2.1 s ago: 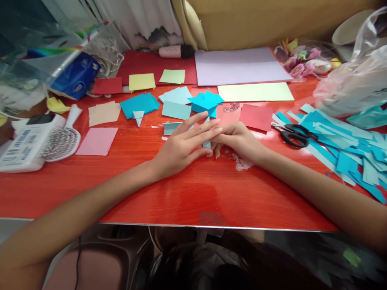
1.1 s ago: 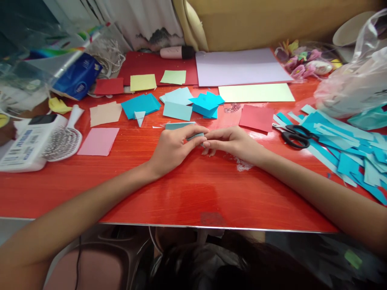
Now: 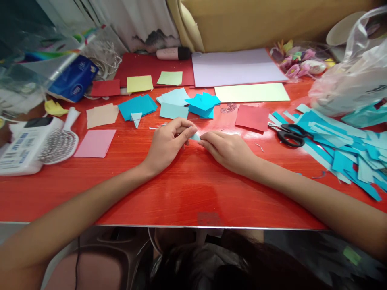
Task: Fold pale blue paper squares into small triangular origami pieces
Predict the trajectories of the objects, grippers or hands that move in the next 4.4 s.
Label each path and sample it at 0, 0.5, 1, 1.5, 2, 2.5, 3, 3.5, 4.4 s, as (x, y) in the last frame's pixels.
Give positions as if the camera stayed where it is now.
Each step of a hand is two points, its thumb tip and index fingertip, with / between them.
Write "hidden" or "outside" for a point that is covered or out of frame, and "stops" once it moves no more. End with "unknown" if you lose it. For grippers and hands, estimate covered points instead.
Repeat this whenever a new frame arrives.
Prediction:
small folded pale blue origami triangle: (195, 137) (195, 138) (196, 140) (194, 144) (200, 131) (200, 130) (201, 126) (196, 137) (168, 90)
left hand: (198, 128)/(195, 132) (198, 128)/(195, 134) (203, 138)/(202, 137) (201, 137)/(199, 143) (201, 130)/(199, 137) (199, 136)/(193, 143) (193, 131)/(193, 142) (199, 136)/(190, 147) (166, 99)/(169, 118)
right hand: (200, 143)/(202, 145) (202, 142)/(204, 148) (204, 136)/(206, 145) (200, 138)/(204, 146) (206, 131)/(211, 137) (207, 128)/(213, 134) (208, 125)/(214, 132) (199, 141)/(206, 146) (225, 105)/(225, 124)

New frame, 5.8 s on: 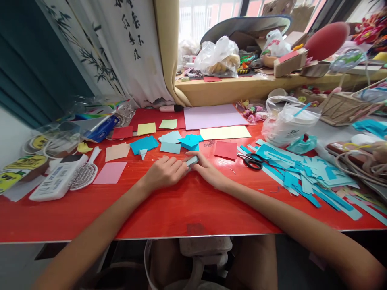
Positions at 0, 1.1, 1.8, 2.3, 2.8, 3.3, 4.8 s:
creased pale blue paper square: (192, 161) (189, 169) (191, 176) (193, 178) (193, 178) (193, 178) (194, 173)
left hand: (184, 169)/(180, 171) (183, 160)/(179, 162) (182, 175)/(187, 174) (184, 177)/(188, 177) (185, 175)/(187, 177) (185, 177)/(188, 178) (185, 174)/(188, 171)
right hand: (192, 165)/(187, 156) (190, 159)/(186, 163) (189, 163)/(187, 170) (188, 163)/(188, 171) (189, 164)/(188, 169) stops

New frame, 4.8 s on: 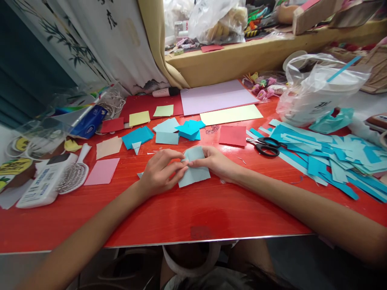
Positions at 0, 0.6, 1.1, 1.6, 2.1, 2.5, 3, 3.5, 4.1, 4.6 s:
small folded pale blue origami triangle: (140, 175) (140, 175) (140, 175) (140, 175) (140, 175) (140, 175) (140, 175) (152, 157) stops
creased pale blue paper square: (194, 168) (192, 171) (192, 171) (192, 168) (194, 164) (193, 164) (195, 159) (193, 161) (192, 163) (191, 167)
left hand: (184, 168)/(187, 165) (187, 157)/(184, 161) (184, 156)/(182, 166) (186, 156)/(181, 165) (186, 160)/(184, 162) (185, 164)/(182, 152) (159, 167)/(169, 157) (151, 167)/(152, 171) (183, 155)/(183, 162) (185, 158)/(182, 163)
right hand: (187, 164)/(186, 161) (188, 167)/(182, 152) (187, 169)/(180, 154) (188, 165)/(183, 145) (190, 163)/(185, 144) (190, 162)/(184, 144) (191, 157)/(188, 141) (191, 159)/(186, 145) (190, 160)/(186, 151) (188, 158)/(187, 159)

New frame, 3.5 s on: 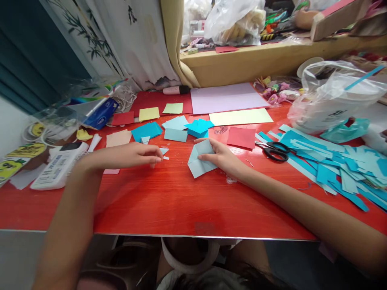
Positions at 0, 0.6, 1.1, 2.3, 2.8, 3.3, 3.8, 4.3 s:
creased pale blue paper square: (201, 159) (200, 161) (199, 165) (201, 168) (200, 168) (201, 169) (203, 174) (202, 177)
left hand: (161, 161)/(161, 165) (192, 152)/(191, 158) (194, 155)/(190, 160) (192, 154)/(190, 159) (190, 151)/(189, 159) (193, 154)/(190, 161) (195, 158)/(192, 164) (196, 160)/(193, 166)
right hand: (199, 156)/(195, 143) (198, 158)/(194, 148) (197, 155)/(195, 156) (203, 154)/(192, 153) (203, 155)/(192, 156) (203, 156)/(193, 158) (195, 156)/(195, 164) (194, 161)/(201, 171)

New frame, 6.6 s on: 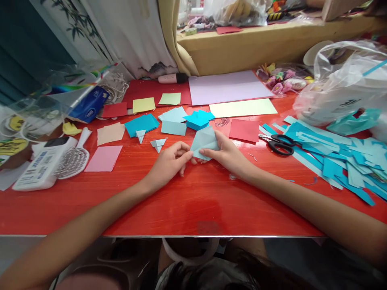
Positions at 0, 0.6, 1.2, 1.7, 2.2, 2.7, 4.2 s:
creased pale blue paper square: (204, 143) (200, 152) (199, 156) (199, 161) (197, 162) (199, 161) (197, 169)
left hand: (194, 150)/(189, 154) (196, 153)/(189, 159) (192, 148)/(189, 158) (189, 149)/(188, 159) (187, 147)/(186, 160) (192, 152)/(190, 160) (190, 151)/(188, 160)
right hand: (200, 150)/(200, 138) (198, 154)/(197, 147) (201, 148)/(195, 151) (204, 148)/(191, 145) (205, 151)/(190, 152) (205, 150)/(192, 149) (194, 156)/(194, 169)

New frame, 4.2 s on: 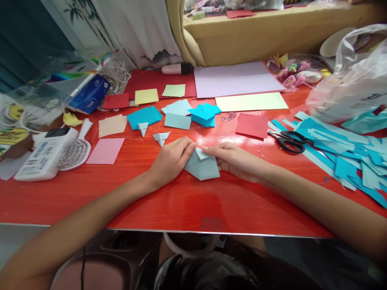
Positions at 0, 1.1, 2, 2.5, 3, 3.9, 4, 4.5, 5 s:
creased pale blue paper square: (203, 164) (203, 157) (203, 160) (204, 160) (203, 163) (211, 154) (213, 156) (207, 135) (204, 142)
left hand: (195, 146)/(192, 155) (196, 144)/(191, 151) (197, 146)/(192, 153) (198, 146)/(192, 152) (198, 146)/(191, 155) (198, 145)/(193, 152) (200, 149)/(194, 155) (194, 141)/(190, 148) (203, 151)/(198, 153)
right hand: (200, 150)/(200, 165) (204, 142)/(198, 150) (204, 147)/(196, 153) (203, 148)/(195, 153) (200, 150)/(199, 160) (206, 139)/(211, 149) (207, 139)/(212, 149) (204, 141)/(204, 146) (203, 152)/(204, 156)

